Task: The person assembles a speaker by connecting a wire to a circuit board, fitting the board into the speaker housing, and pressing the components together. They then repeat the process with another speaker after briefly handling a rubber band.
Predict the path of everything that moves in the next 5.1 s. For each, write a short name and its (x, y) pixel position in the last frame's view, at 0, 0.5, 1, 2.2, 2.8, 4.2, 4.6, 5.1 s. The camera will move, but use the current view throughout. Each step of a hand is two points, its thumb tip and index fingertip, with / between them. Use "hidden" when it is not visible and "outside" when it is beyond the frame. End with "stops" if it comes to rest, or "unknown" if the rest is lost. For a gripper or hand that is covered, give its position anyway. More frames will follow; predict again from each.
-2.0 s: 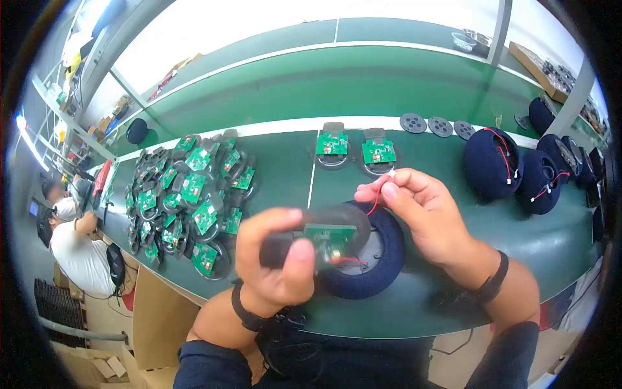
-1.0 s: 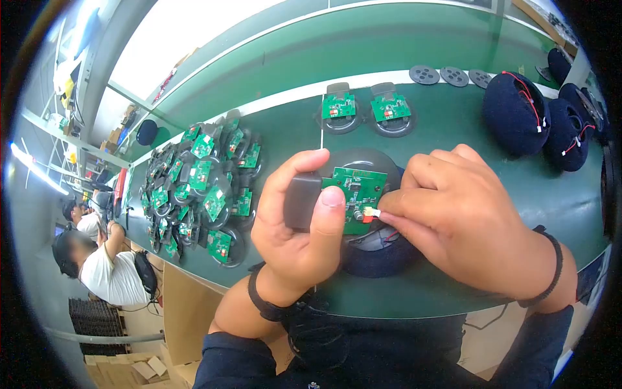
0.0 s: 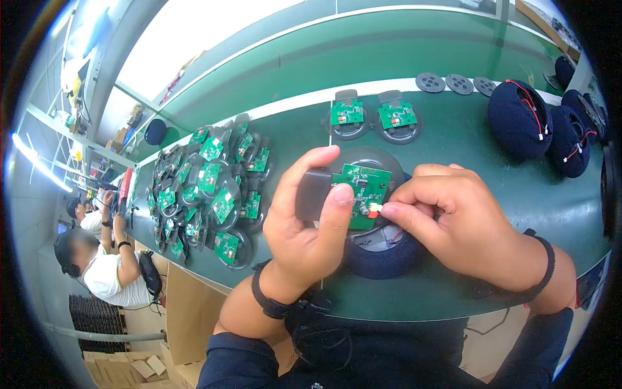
gray cover with green circuit board: (362, 192) (358, 194) (350, 188) (344, 186) (345, 188) (351, 214) (347, 235) (346, 229)
navy fabric speaker housing: (383, 243) (383, 243) (383, 243) (383, 243) (383, 243) (383, 243) (383, 243) (364, 236)
left hand: (347, 187)/(327, 146) (348, 192)/(325, 152) (337, 187)/(313, 148) (327, 175)/(316, 146) (329, 177)/(320, 147) (354, 229)/(355, 166) (263, 160)/(333, 150) (234, 146)/(285, 141)
right hand: (392, 217)/(397, 214) (389, 217)/(392, 214) (395, 207)/(402, 207) (412, 144)/(402, 153) (424, 138)/(418, 158) (413, 205)/(377, 174) (397, 254)/(373, 230) (363, 293)/(361, 228)

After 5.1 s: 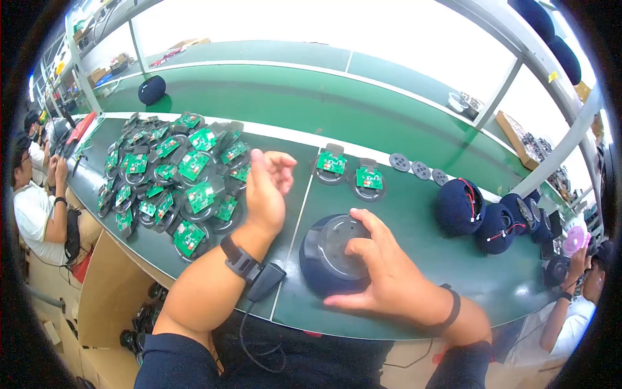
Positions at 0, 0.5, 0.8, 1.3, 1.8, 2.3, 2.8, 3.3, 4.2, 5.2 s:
gray cover with green circuit board: (342, 245) (381, 133) (377, 106) (399, 102) (418, 111) stops
navy fabric speaker housing: (336, 258) (367, 148) (373, 126) (392, 116) (409, 122) stops
small gray perforated disc: (399, 162) (399, 162) (398, 161) (395, 160) (391, 158) (374, 138) (356, 122) stops
navy fabric speaker housing: (459, 207) (459, 207) (459, 207) (459, 207) (459, 207) (459, 207) (459, 207) (459, 207) (370, 229) (332, 235)
gray cover with green circuit board: (368, 180) (368, 180) (368, 180) (368, 180) (368, 180) (368, 180) (368, 180) (368, 180) (368, 180) (401, 151)
left hand: (255, 151)/(293, 166) (257, 146)/(287, 154) (271, 149)/(293, 159) (282, 152)/(299, 162) (289, 152)/(306, 164) (289, 152)/(305, 165) (293, 153)/(308, 165) (307, 160)/(306, 184) (304, 160)/(311, 165) (266, 147)/(271, 135)
right hand: (333, 299)/(348, 248) (356, 164)/(395, 127) (358, 119)/(390, 99) (379, 114)/(415, 100) (390, 174)/(404, 146) (376, 149)/(391, 129) (366, 128)/(376, 111) (470, 176)/(475, 162) (393, 233)/(404, 221) (388, 175)/(410, 144)

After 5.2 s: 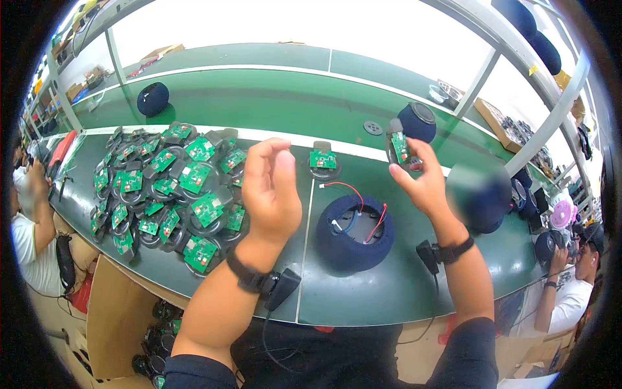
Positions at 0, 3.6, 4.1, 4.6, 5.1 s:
gray cover with green circuit board: (399, 148) hidden (330, 188) (323, 185) (316, 179)
right hand: (390, 171)/(406, 141) (381, 225)/(366, 213) (379, 218)/(377, 212) (382, 218)/(374, 209) (381, 209)/(379, 194)

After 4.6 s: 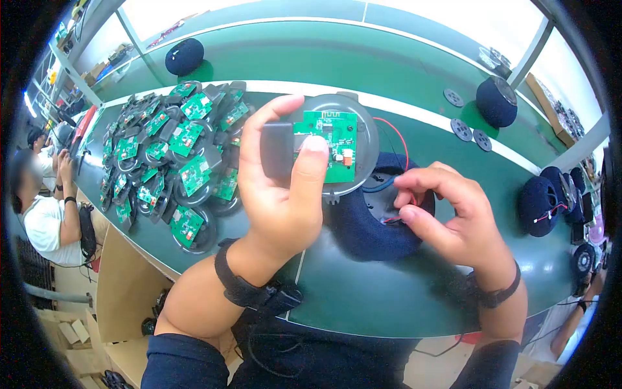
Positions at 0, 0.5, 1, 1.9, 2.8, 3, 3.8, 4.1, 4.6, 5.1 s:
gray cover with green circuit board: (328, 146) (314, 136) (349, 165) (370, 180) (374, 184) (376, 186) (384, 183) (391, 186) (389, 189) (422, 272)
left hand: (322, 144)/(297, 100) (307, 136)/(281, 93) (334, 172)/(317, 108) (357, 189)/(338, 129) (361, 201)/(338, 137) (362, 202)/(337, 137) (374, 192)/(345, 124) (385, 206)/(350, 129) (384, 210)/(343, 133) (398, 305)/(422, 298)
right hand: (415, 204)/(405, 188) (416, 188)/(415, 166) (401, 205)/(401, 188) (400, 211)/(401, 196) (403, 212)/(403, 208) (403, 214)/(406, 213) (407, 214)/(408, 205) (406, 219)/(412, 212) (405, 223)/(411, 216) (408, 172)/(390, 157)

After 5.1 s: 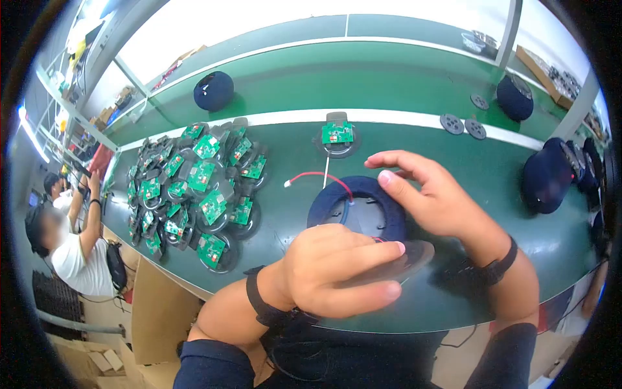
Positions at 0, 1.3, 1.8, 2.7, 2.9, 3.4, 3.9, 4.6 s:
gray cover with green circuit board: (397, 265) (342, 202) (343, 201) (348, 204) (349, 205) (355, 207) (360, 206) (348, 194)
left hand: (383, 296)/(393, 286) (336, 207)/(316, 165) (335, 204)/(314, 161) (341, 202)/(318, 157) (341, 200)/(318, 155) (345, 204)/(324, 158) (355, 209)/(335, 161) (340, 186)/(330, 147)
right hand: (385, 179)/(371, 167) (387, 222)/(393, 221) (380, 227)/(385, 219) (397, 234)/(388, 206) (398, 227)/(388, 211) (393, 221)/(393, 211) (389, 225)/(389, 214) (423, 153)/(412, 166)

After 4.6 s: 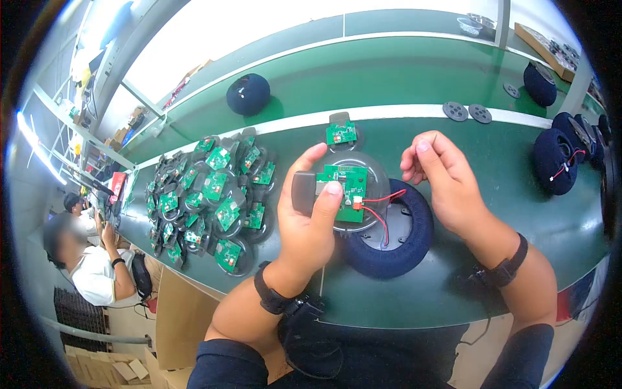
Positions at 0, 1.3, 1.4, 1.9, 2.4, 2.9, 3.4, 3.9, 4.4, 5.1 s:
navy fabric speaker housing: (389, 233) (389, 233) (389, 233) (389, 233) (389, 233) (370, 232) (407, 98) (398, 70) (418, 64) (418, 64)
gray cover with green circuit board: (345, 192) (351, 188) (352, 188) (376, 201) (382, 213) (376, 218) (413, 79) (397, 50) (418, 49) (418, 49)
navy fabric speaker housing: (248, 94) (248, 94) (248, 94) (248, 94) (248, 94) (248, 94) (248, 94) (248, 94) (248, 94) (281, 73)
left hand: (335, 184)/(325, 148) (345, 194)/(330, 153) (345, 197)/(330, 155) (362, 229)/(350, 209) (370, 254)/(381, 196) (306, 165)/(351, 152) (351, 167)/(356, 194) (362, 172)/(366, 186) (349, 165)/(358, 173) (343, 161)/(351, 179)
right hand: (418, 143)/(409, 158) (403, 155)/(384, 178) (403, 156)/(384, 179) (411, 153)/(391, 172) (411, 254)/(388, 176) (376, 276)/(386, 176) (388, 101)/(427, 65) (373, 65)/(389, 21) (305, 90)/(285, 70) (323, 86)/(332, 62)

